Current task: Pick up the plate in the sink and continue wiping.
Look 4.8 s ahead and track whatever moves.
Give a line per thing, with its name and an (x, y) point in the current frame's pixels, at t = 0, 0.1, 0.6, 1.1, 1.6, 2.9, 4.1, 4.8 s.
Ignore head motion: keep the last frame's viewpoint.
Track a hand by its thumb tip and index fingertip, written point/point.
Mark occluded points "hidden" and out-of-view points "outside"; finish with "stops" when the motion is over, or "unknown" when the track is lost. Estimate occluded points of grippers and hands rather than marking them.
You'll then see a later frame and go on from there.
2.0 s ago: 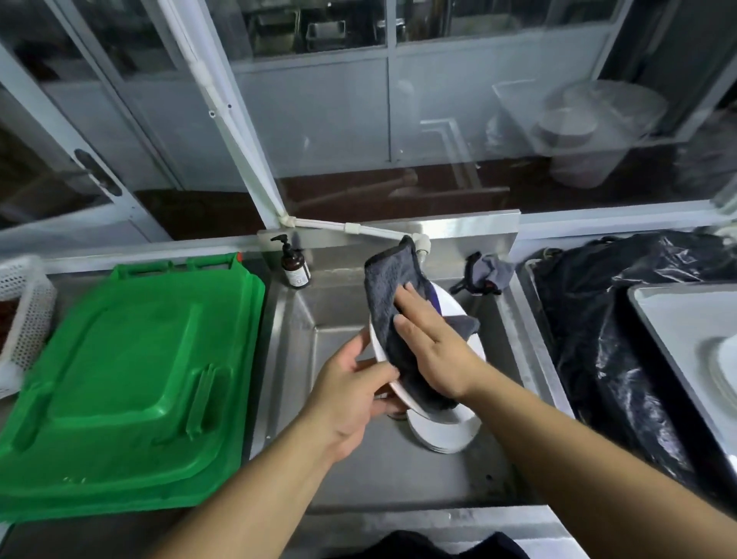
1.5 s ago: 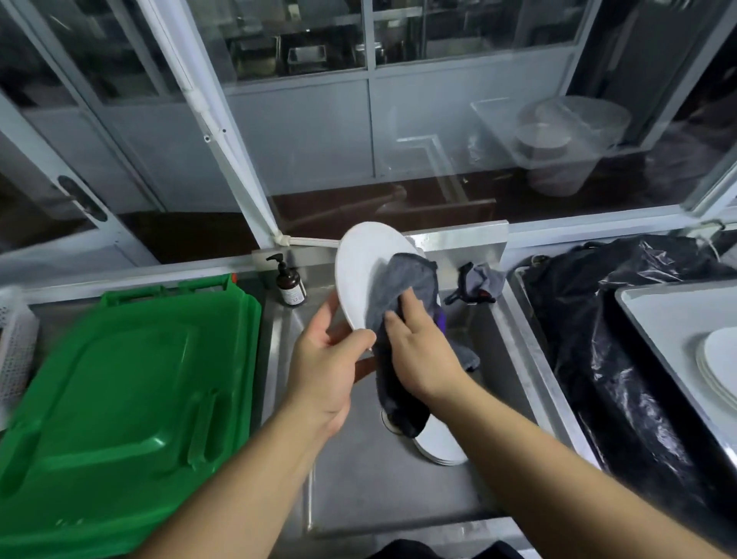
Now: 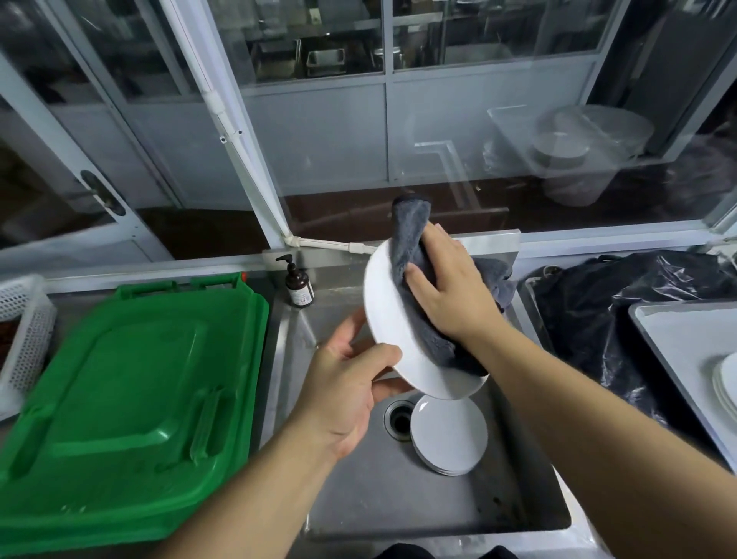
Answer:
white round plate: (417, 323) (413, 317) (413, 315) (405, 300) (414, 318) (413, 316) (427, 329) (420, 322)
dark gray cloth: (428, 288) (439, 288) (472, 327) (448, 334) (472, 334) (449, 348) (484, 336) (472, 345)
left hand: (404, 357)/(402, 307) (401, 357)/(398, 303) (376, 345)/(378, 302) (370, 323)/(382, 316) (361, 310)/(369, 319) (374, 327)/(380, 343) (377, 301)/(380, 312) (373, 317)/(372, 323)
right hand: (410, 264)/(404, 230) (418, 260)/(418, 243) (455, 283)/(452, 287) (450, 298)/(451, 307) (463, 284)/(463, 292) (460, 315)/(456, 321) (471, 282)/(468, 288) (473, 290)/(473, 303)

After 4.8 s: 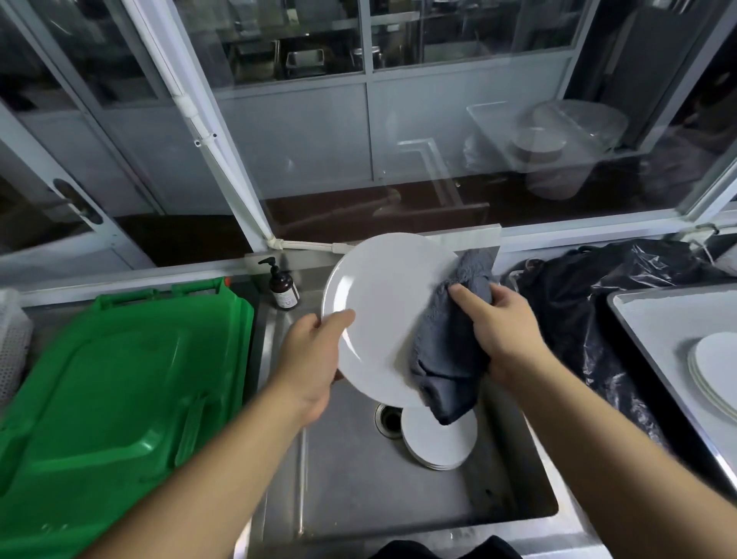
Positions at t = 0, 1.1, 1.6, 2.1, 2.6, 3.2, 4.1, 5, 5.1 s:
white round plate: (400, 319) (408, 322) (397, 309) (423, 297) (424, 323) (399, 336) (387, 321) (397, 318) (392, 313)
dark gray cloth: (451, 340) (463, 327) (433, 345) (437, 343) (450, 326) (447, 358) (468, 347) (482, 340) (475, 338)
left hand: (352, 316)/(351, 322) (357, 304)/(357, 319) (376, 335)/(382, 344) (404, 360)/(405, 346) (415, 386)/(427, 341) (374, 367)/(403, 320) (348, 312)/(355, 296) (337, 282)/(359, 279) (342, 278)/(351, 275)
right hand: (450, 286)/(451, 299) (451, 275)/(457, 291) (445, 314)/(443, 326) (442, 311)/(442, 314) (458, 271)/(437, 283) (444, 309)/(431, 319) (455, 294)/(438, 306) (467, 288)/(437, 297) (461, 284)/(434, 292)

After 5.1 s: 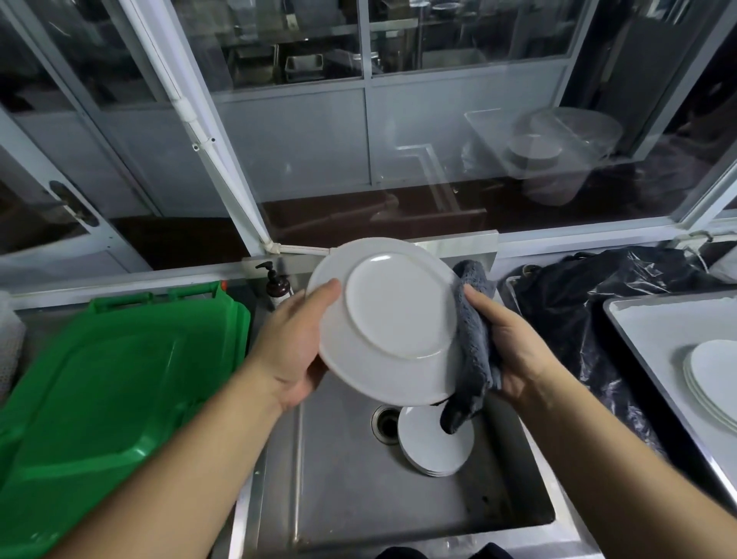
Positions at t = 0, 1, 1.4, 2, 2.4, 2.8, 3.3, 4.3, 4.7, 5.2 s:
white round plate: (390, 320) (386, 323) (386, 304) (389, 326) (396, 331) (385, 312) (400, 348) (383, 306) (385, 318) (398, 331)
dark gray cloth: (473, 346) (468, 341) (451, 353) (459, 357) (471, 362) (449, 353) (480, 357) (434, 356) (402, 335) (436, 320)
left hand: (340, 285)/(349, 282) (334, 291)/(347, 284) (385, 343)/(386, 313) (336, 302)/(351, 290) (356, 329)/(362, 308) (349, 307)/(356, 293) (335, 292)/(355, 291) (380, 351)/(387, 330) (386, 359)/(398, 341) (402, 384)/(414, 362)
right hand: (459, 291)/(432, 299) (460, 279)/(435, 287) (461, 292)/(430, 295) (459, 296)/(436, 301) (467, 303)/(437, 308) (458, 294)/(431, 301) (464, 302)/(436, 312) (441, 320)/(438, 327) (385, 338)/(370, 311) (425, 268)/(424, 293)

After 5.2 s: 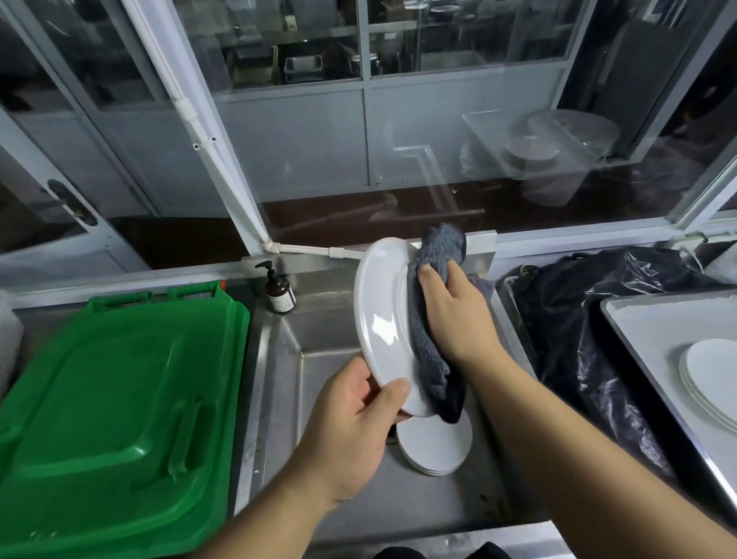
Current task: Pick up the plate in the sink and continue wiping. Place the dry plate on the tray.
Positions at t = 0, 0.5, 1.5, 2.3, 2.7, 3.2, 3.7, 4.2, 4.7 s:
white round plate: (398, 327) (395, 326) (423, 355) (478, 438) outside outside hidden hidden outside
dark gray cloth: (435, 317) (411, 332) (508, 387) (575, 518) outside outside hidden hidden hidden
left hand: (403, 380)/(415, 357) (392, 391)/(410, 370) (365, 405)/(419, 366) (406, 434)/(426, 421) (523, 525)/(555, 526) outside unknown
right hand: (425, 265)/(424, 291) (386, 322)/(379, 297) (474, 342)/(461, 346) (545, 460)/(546, 457) outside outside unknown

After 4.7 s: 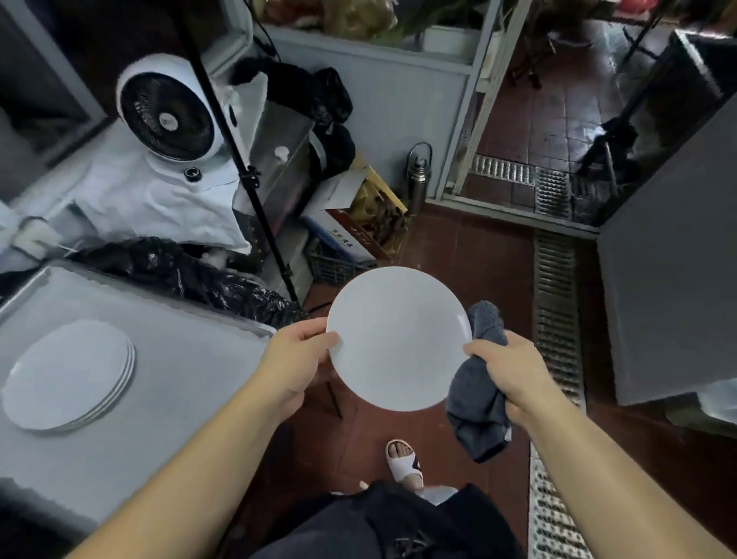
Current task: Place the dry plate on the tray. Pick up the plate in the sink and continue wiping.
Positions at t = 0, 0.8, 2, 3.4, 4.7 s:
white round plate: (400, 338) (201, 375) (92, 376) (85, 381) (85, 381)
dark gray cloth: (479, 383) (274, 331) (145, 326) (144, 311) outside
left hand: (334, 343)/(354, 325) (122, 432)/(131, 412) (14, 432)/(26, 432) (10, 451)/outside outside
right hand: (465, 347)/(470, 348) (241, 327)/(251, 320) (120, 320)/(118, 317) (116, 308)/(124, 301) outside

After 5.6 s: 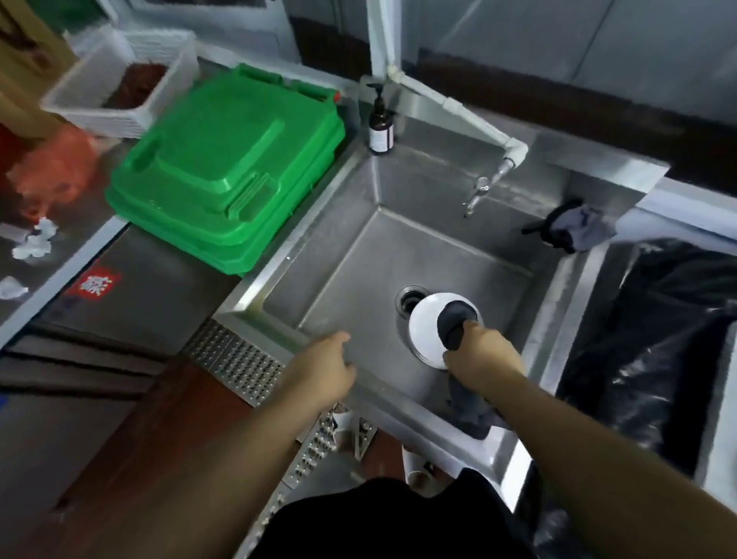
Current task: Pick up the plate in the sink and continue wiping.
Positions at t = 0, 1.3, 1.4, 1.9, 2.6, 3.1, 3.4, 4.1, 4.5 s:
dark gray cloth: (463, 371) (455, 370) (455, 369) (454, 372) (459, 364) (484, 255) (454, 224) (469, 175) (440, 217)
white round plate: (442, 328) (447, 324) (448, 325) (448, 325) (431, 303) (434, 260) (459, 226) (438, 218) (442, 164)
left hand: (348, 359)/(347, 329) (412, 324)/(417, 325) (412, 322)/(418, 323) (415, 322)/(414, 319) (413, 302)/(414, 293) (407, 266)/(418, 236) (424, 247)/(446, 206) (401, 234)/(432, 185) (403, 212)/(421, 146)
right hand: (453, 354)/(465, 336) (470, 355)/(477, 358) (468, 355)/(475, 359) (466, 360)/(472, 362) (471, 343)/(475, 347) (487, 245)/(484, 235) (449, 222)/(461, 203) (461, 169)/(457, 149) (440, 205)/(437, 185)

